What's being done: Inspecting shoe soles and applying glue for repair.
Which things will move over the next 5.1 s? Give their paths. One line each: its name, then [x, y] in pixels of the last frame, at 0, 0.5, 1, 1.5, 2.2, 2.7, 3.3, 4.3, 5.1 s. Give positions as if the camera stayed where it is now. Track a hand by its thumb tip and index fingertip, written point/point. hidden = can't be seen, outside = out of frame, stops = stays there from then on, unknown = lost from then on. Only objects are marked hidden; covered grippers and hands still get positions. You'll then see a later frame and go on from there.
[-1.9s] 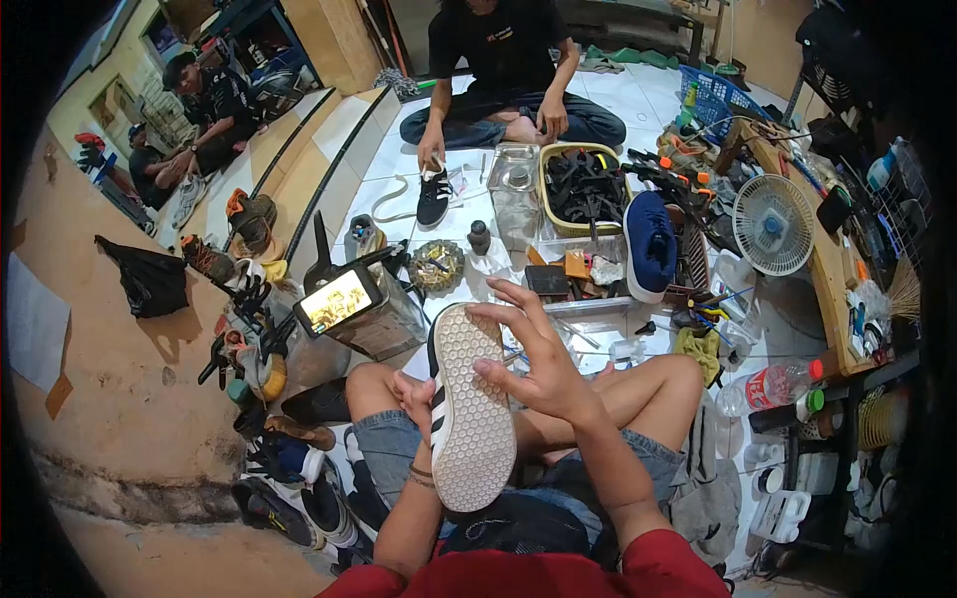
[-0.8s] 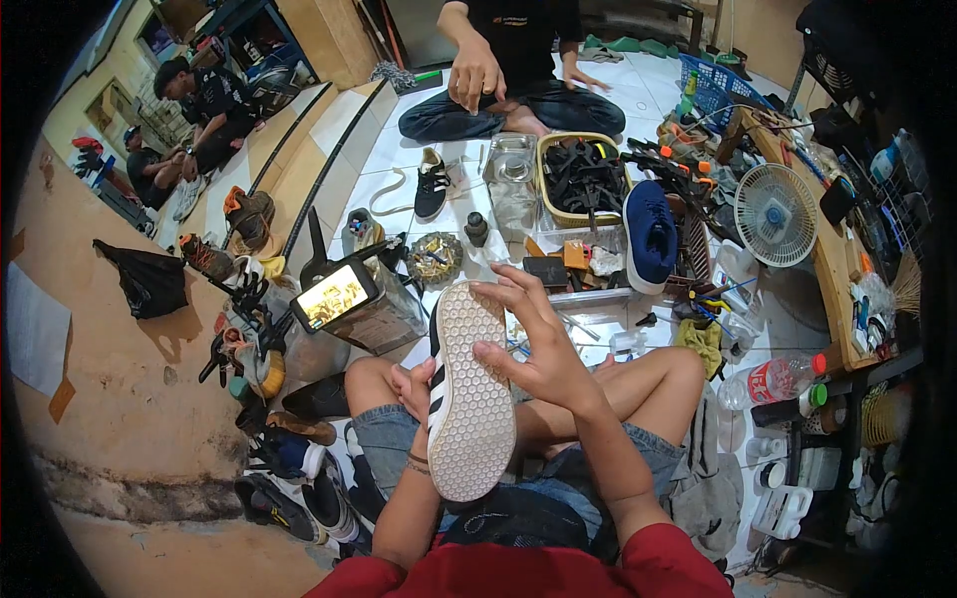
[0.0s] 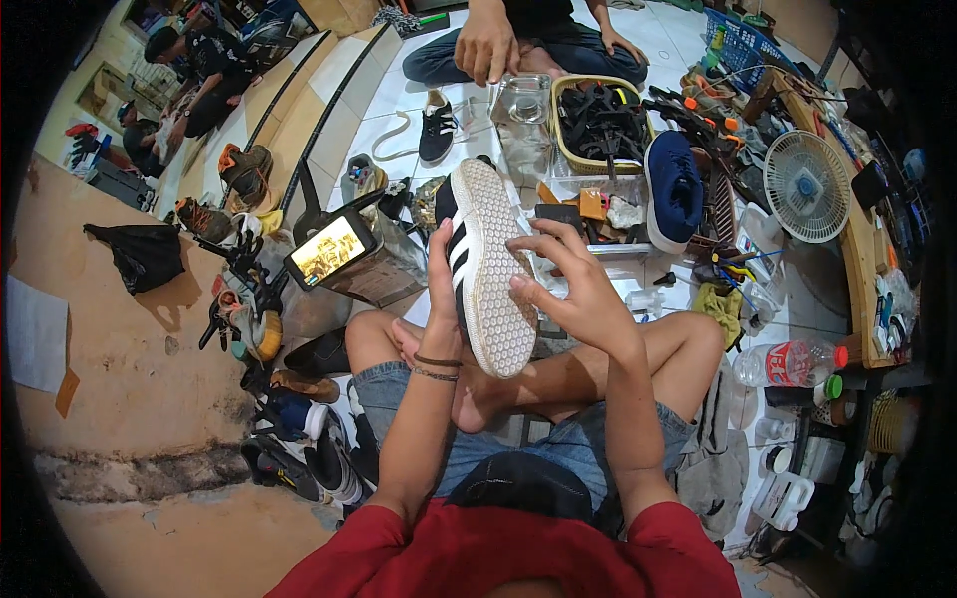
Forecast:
black sneaker with white stripes and white sole: [487, 269] [487, 278] [486, 293] [489, 300] [483, 301] [473, 323] [471, 370] [478, 358] [472, 379]
left hand: [445, 222]/[495, 215] [439, 236]/[494, 217] [444, 243]/[505, 221] [460, 278]/[464, 227] [440, 259]/[489, 231] [441, 300]/[459, 260] [451, 304]/[474, 281] [436, 304]/[477, 286] [434, 313]/[476, 322]
right hand: [517, 285]/[520, 250] [522, 288]/[518, 261] [526, 296]/[519, 270] [506, 291]/[495, 253] [507, 294]/[502, 270] [490, 325]/[482, 300] [494, 397]/[469, 353] unknown

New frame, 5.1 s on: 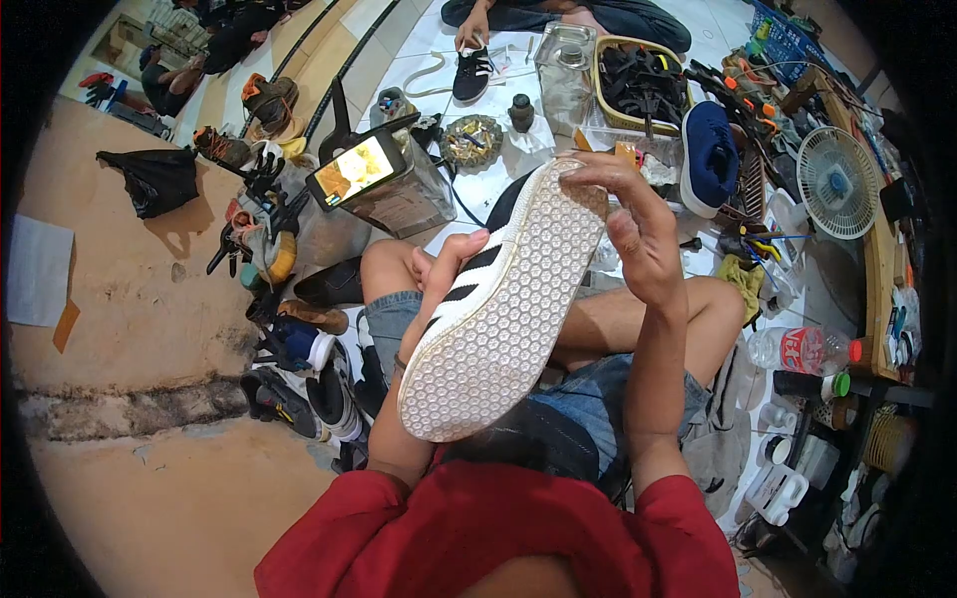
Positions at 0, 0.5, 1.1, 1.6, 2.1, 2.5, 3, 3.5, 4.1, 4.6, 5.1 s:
black sneaker with white stripes and white sole: [504, 302] [506, 301] [499, 301] [490, 295] [479, 275] [484, 293] [483, 286] [492, 279] [490, 283] [482, 293] [509, 357]
left hand: [468, 231]/[510, 247] [468, 242]/[503, 256] [444, 256]/[497, 255] [446, 248]/[488, 246] [448, 215]/[490, 206] [489, 250]/[482, 223] [455, 226]/[501, 215] [453, 225]/[495, 221] [447, 231]/[492, 232] [452, 237]/[499, 233] [459, 267]/[505, 260]
right hand: [614, 218]/[572, 179] [590, 227]/[563, 184] [580, 260]/[587, 150] [547, 237]/[559, 154] [498, 282]/[485, 238] [491, 308]/[486, 243] [491, 302]/[482, 244] [510, 258]/[504, 219] [496, 267]/[490, 230] [538, 253]/[528, 225] [538, 366]/[518, 311]

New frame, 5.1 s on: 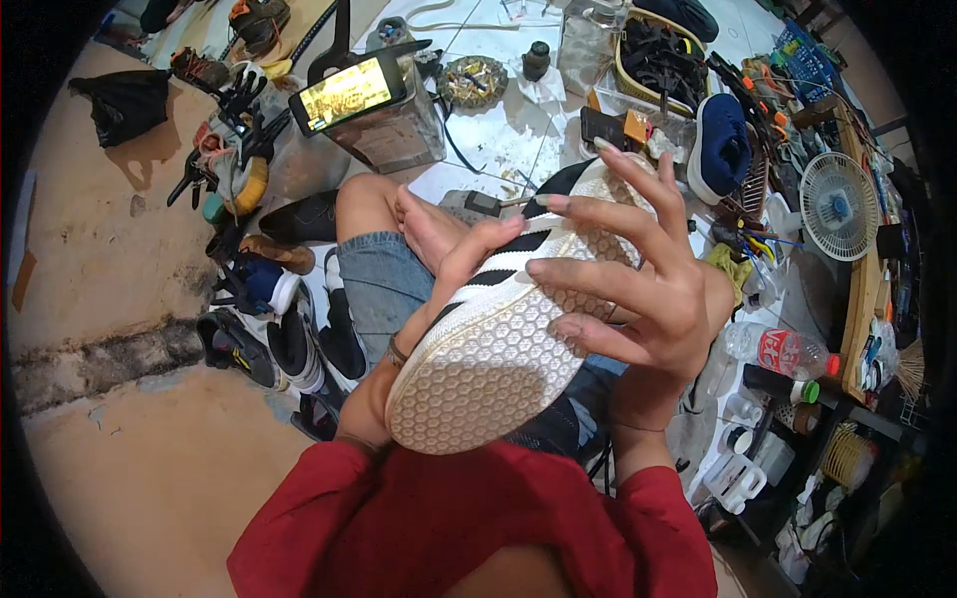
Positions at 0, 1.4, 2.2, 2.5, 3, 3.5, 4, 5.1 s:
black sneaker with white stripes and white sole: [516, 317] [508, 314] [500, 298] [485, 267] [453, 250] [443, 239] [466, 229] [493, 286]
left hand: [461, 209]/[511, 208] [467, 185]/[522, 187] [460, 150]/[516, 153] [455, 140]/[510, 144] [429, 179]/[489, 175] [415, 179]/[478, 169] [422, 161]/[494, 151] [433, 284]/[427, 234]
right hand: [560, 333]/[547, 267] [593, 325]/[524, 222] [667, 364]/[571, 217] [570, 312]/[593, 188] [507, 321]/[512, 216] [505, 311]/[503, 276] [490, 396]/[480, 359] [477, 336]/[487, 202]

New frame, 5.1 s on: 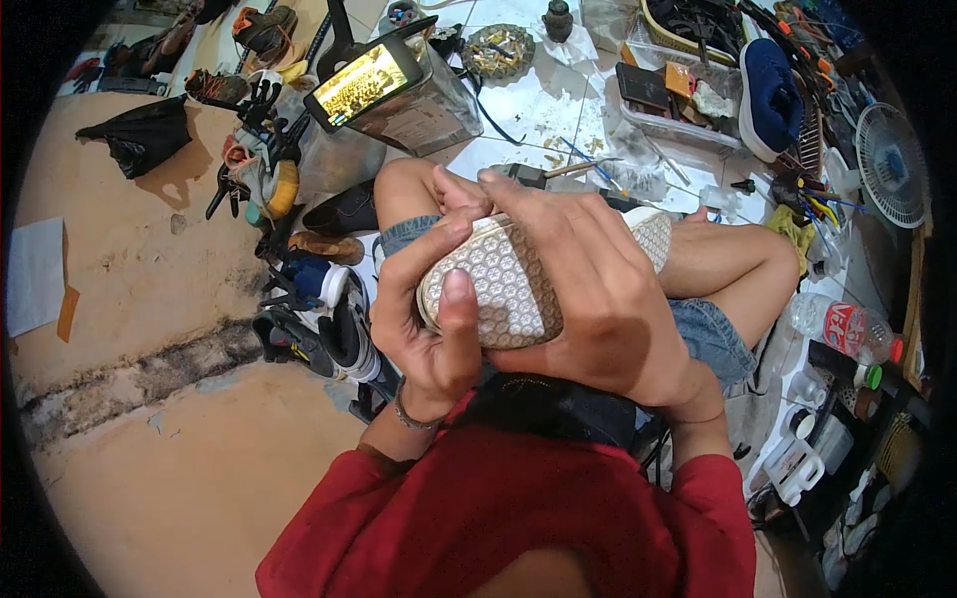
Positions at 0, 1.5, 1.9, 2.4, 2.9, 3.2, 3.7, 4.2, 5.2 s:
black sneaker with white stripes and white sole: [523, 277] [471, 235] [414, 249] [404, 265] [426, 236] [522, 144] [466, 177] [520, 155] [555, 189]
left hand: [455, 280]/[445, 224] [387, 228]/[404, 158] [277, 231]/[315, 183] [272, 244]/[304, 218] [313, 169]/[330, 133] [368, 104]/[446, 24] [294, 183]/[310, 82] [409, 142]/[493, 80] [495, 135]/[569, 128]
right hand: [514, 328]/[503, 184] [482, 293]/[502, 136] [480, 303]/[461, 188] [484, 318]/[453, 203] [498, 296]/[477, 177] [559, 244]/[579, 105] [593, 333]/[608, 138] [580, 251]/[615, 165] [588, 132]/[587, 127]

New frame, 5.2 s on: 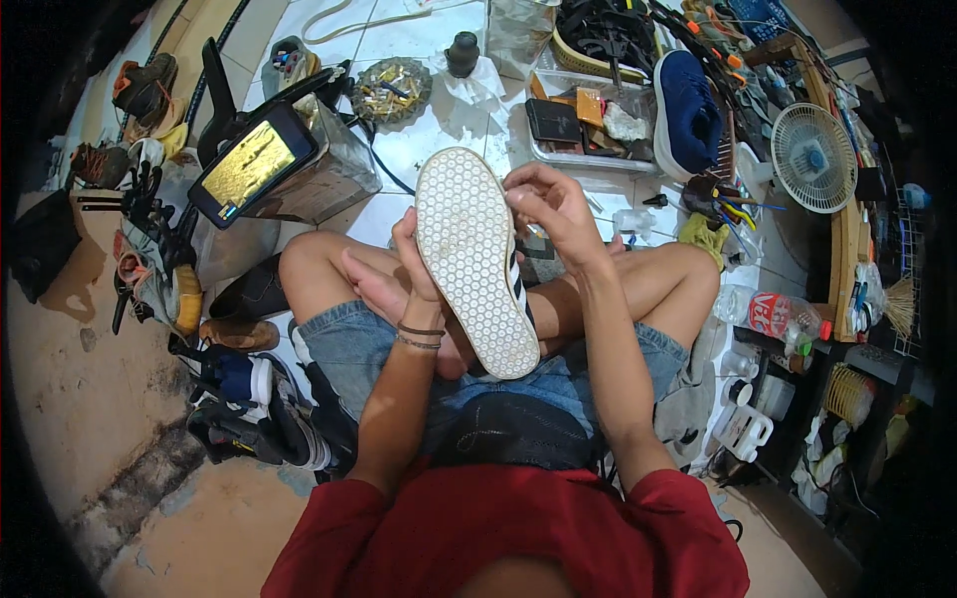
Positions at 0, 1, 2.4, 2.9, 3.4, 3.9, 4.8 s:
black sneaker with white stripes and white sole: [476, 262] [474, 278] [468, 266] [467, 266] [471, 266] [457, 249] [455, 236]
left hand: [403, 209]/[480, 186] [395, 237]/[488, 203] [398, 212]/[474, 182] [393, 212]/[481, 187] [399, 207]/[489, 187] [385, 203]/[458, 179] [389, 203]/[441, 174]
right hand: [507, 197]/[503, 187] [508, 220]/[505, 197] [509, 302]/[521, 288] [516, 307]/[514, 292] [516, 319]/[516, 299] [497, 336]/[507, 284] [475, 322]/[500, 254]

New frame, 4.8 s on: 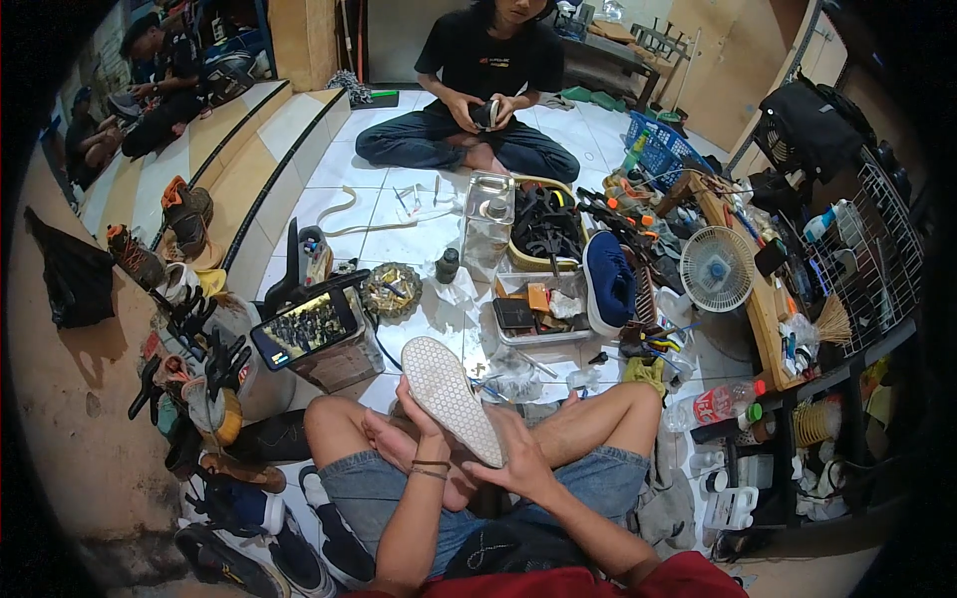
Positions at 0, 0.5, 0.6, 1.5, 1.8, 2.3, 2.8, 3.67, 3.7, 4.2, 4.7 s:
left hand: [398, 377]/[436, 357] [400, 380]/[435, 361] [401, 382]/[436, 363] [409, 365]/[443, 340] [404, 365]/[438, 339] [399, 369]/[426, 344] [397, 370]/[424, 344] [396, 376]/[421, 350] [395, 377]/[421, 350] [394, 378]/[417, 350] [387, 379]/[413, 348]
right hand: [472, 460]/[487, 408] [474, 457]/[492, 407] [474, 460]/[494, 410] [482, 443]/[501, 396] [480, 442]/[500, 396] stops

